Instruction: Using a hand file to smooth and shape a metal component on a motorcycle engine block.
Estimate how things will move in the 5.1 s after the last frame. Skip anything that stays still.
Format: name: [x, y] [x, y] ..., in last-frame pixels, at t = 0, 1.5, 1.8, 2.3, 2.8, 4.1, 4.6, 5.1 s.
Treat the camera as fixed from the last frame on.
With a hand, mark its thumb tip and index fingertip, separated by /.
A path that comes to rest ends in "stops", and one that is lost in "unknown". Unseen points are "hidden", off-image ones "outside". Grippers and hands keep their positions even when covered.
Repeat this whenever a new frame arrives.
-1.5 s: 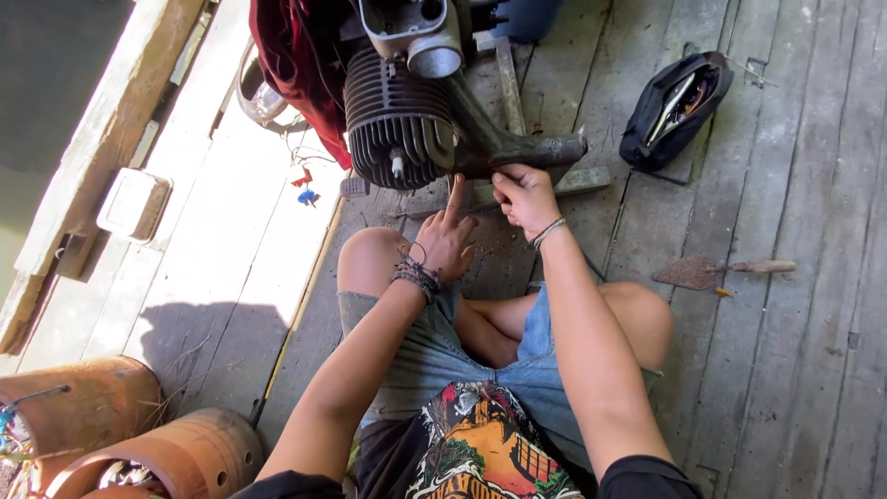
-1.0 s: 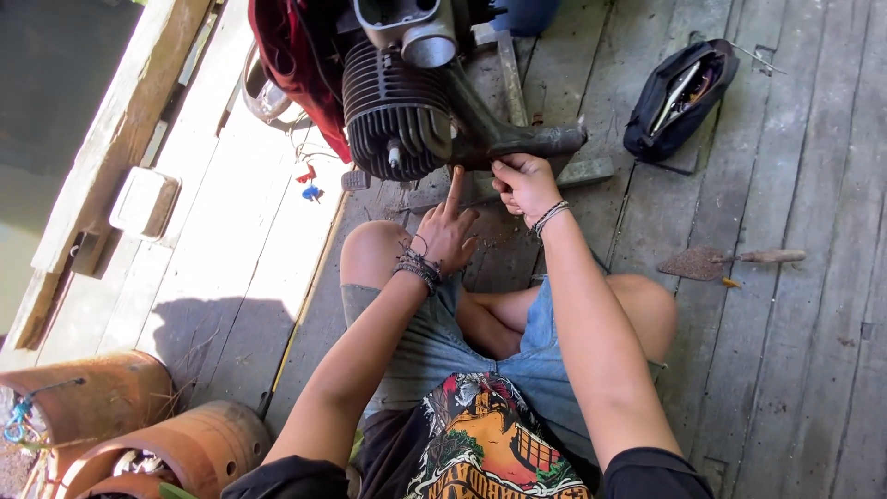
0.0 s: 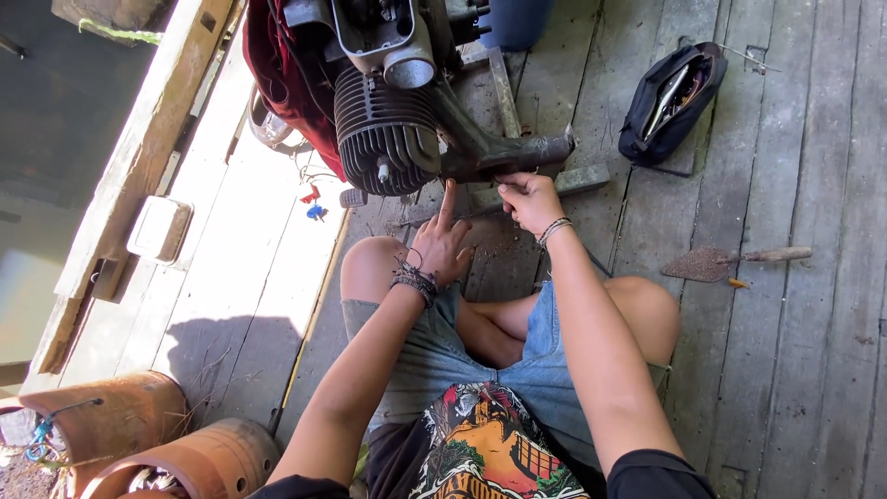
thin metal hand file: [510, 186] [546, 212] [546, 220] [526, 234] [508, 228] [481, 176] stops
left hand: [467, 251]/[467, 227] [472, 258]/[472, 231] [470, 259]/[470, 233] [468, 260]/[467, 233] [458, 241]/[456, 227] [432, 165]/[394, 94] [421, 149]/[398, 105] [422, 148]/[399, 104]
right hand: [504, 186]/[498, 177] [562, 222]/[555, 212] [567, 234]/[560, 222] [544, 250]/[538, 240] [533, 278]/[524, 245] [517, 207]/[505, 192] [520, 203]/[505, 187] [525, 194]/[505, 180]

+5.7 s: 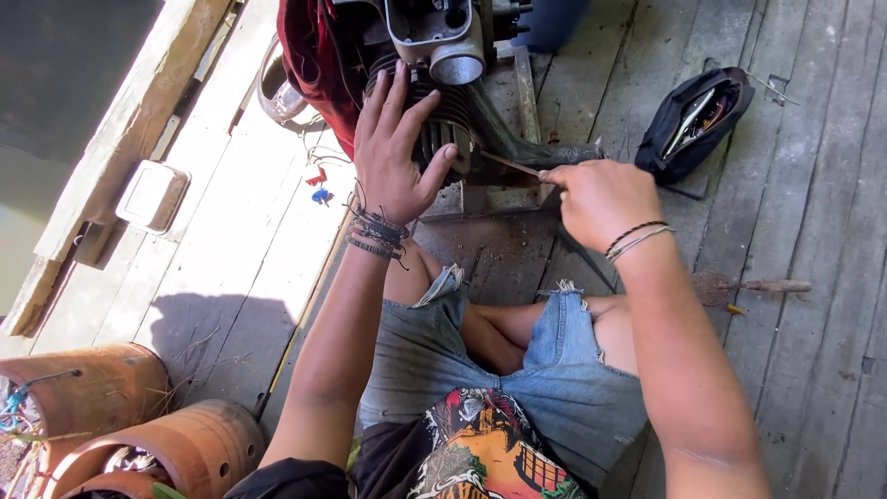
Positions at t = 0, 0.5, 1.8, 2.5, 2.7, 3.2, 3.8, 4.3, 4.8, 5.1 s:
thin metal hand file: [524, 168] [530, 176] [542, 218] [526, 218] [533, 217] [529, 219] [524, 219] [524, 219] stops
right hand: [574, 194]/[554, 180] [579, 213]/[561, 190] [569, 241]/[565, 229] [550, 239]/[548, 228] [553, 238]/[552, 230] [549, 238]/[547, 229] [544, 240]/[542, 231] [542, 238]/[540, 229] stops

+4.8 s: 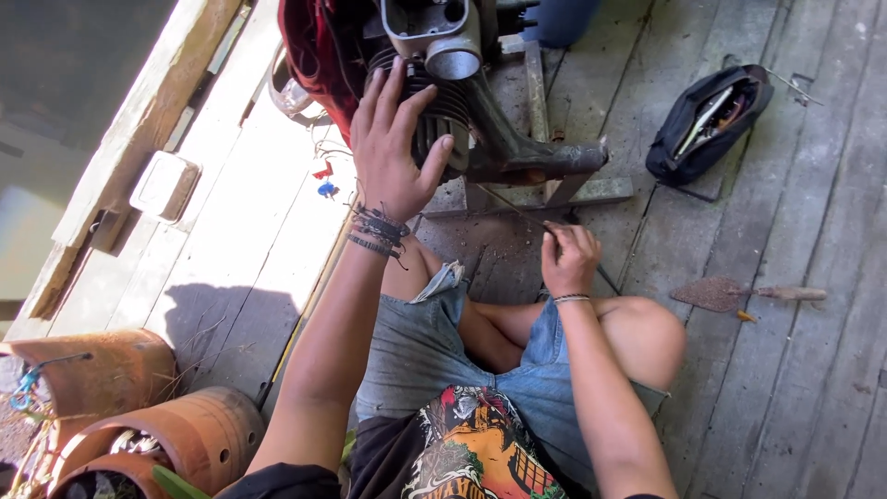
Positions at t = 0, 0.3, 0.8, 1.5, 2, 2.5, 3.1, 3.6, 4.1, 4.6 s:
thin metal hand file: [527, 215] [522, 215] [534, 222] [532, 218] [531, 217] [524, 218] [523, 217] [530, 220] [544, 219] [544, 229]
left hand: [452, 133]/[432, 88] [455, 132]/[435, 88] [461, 139]/[441, 93] [471, 158]/[427, 95] stops
right hand: [547, 234]/[547, 224] [542, 234]/[541, 224] [550, 241]/[550, 231] [548, 238]/[546, 231] [548, 236]/[547, 229] [540, 236]/[541, 229] [540, 233]/[539, 227] [547, 238]/[543, 228] [557, 241]/[557, 237] [558, 252]/[555, 248]

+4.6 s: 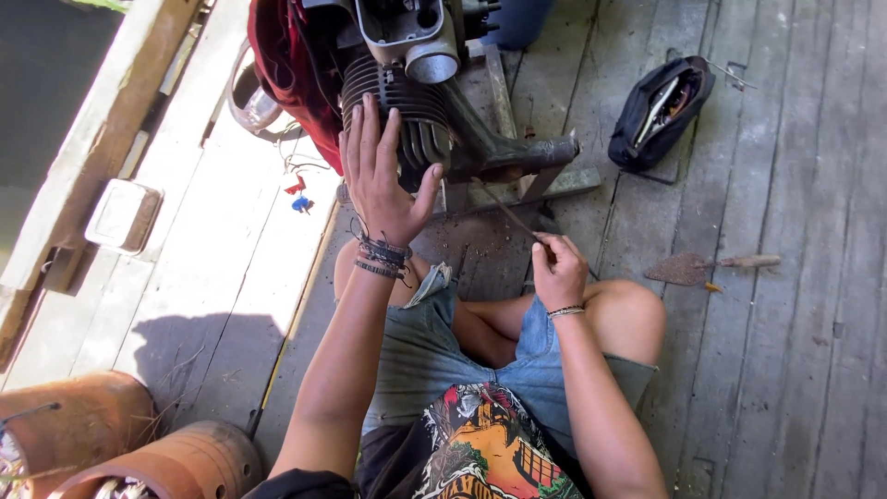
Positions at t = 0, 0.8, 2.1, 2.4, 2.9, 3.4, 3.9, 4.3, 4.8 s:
thin metal hand file: [521, 225] [487, 246] [496, 213] [499, 228] [494, 235] [498, 235] [495, 228] stops
right hand: [537, 246]/[533, 242] [493, 271]/[492, 242] [505, 232]/[498, 211] [508, 256]/[502, 229] [504, 256]/[499, 230] [506, 254]/[503, 229] [503, 249]/[496, 224] [508, 247]/[499, 222] [504, 255]/[498, 231]

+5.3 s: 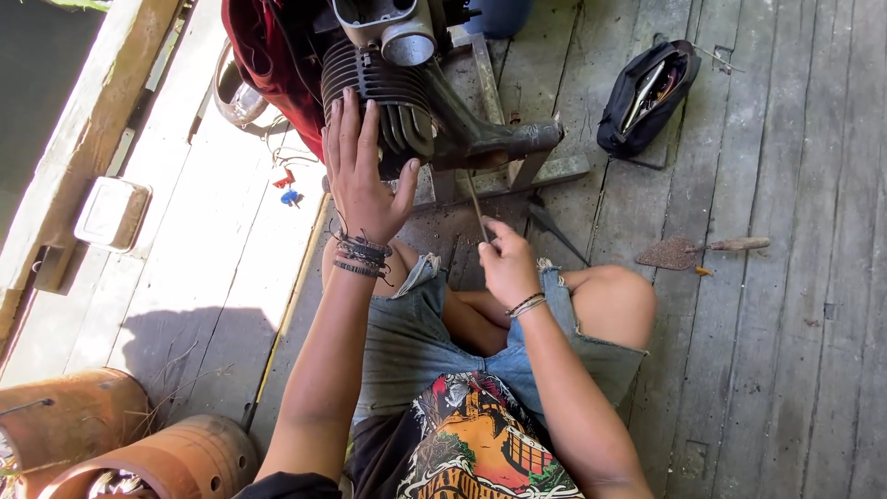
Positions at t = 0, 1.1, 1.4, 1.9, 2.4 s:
thin metal hand file: [481, 220] [457, 206] [457, 204] [476, 189] [463, 151]
right hand: [486, 247]/[483, 221] [471, 252]/[467, 223] [471, 252]/[468, 220] [508, 228]/[496, 204] [501, 183]/[496, 173]

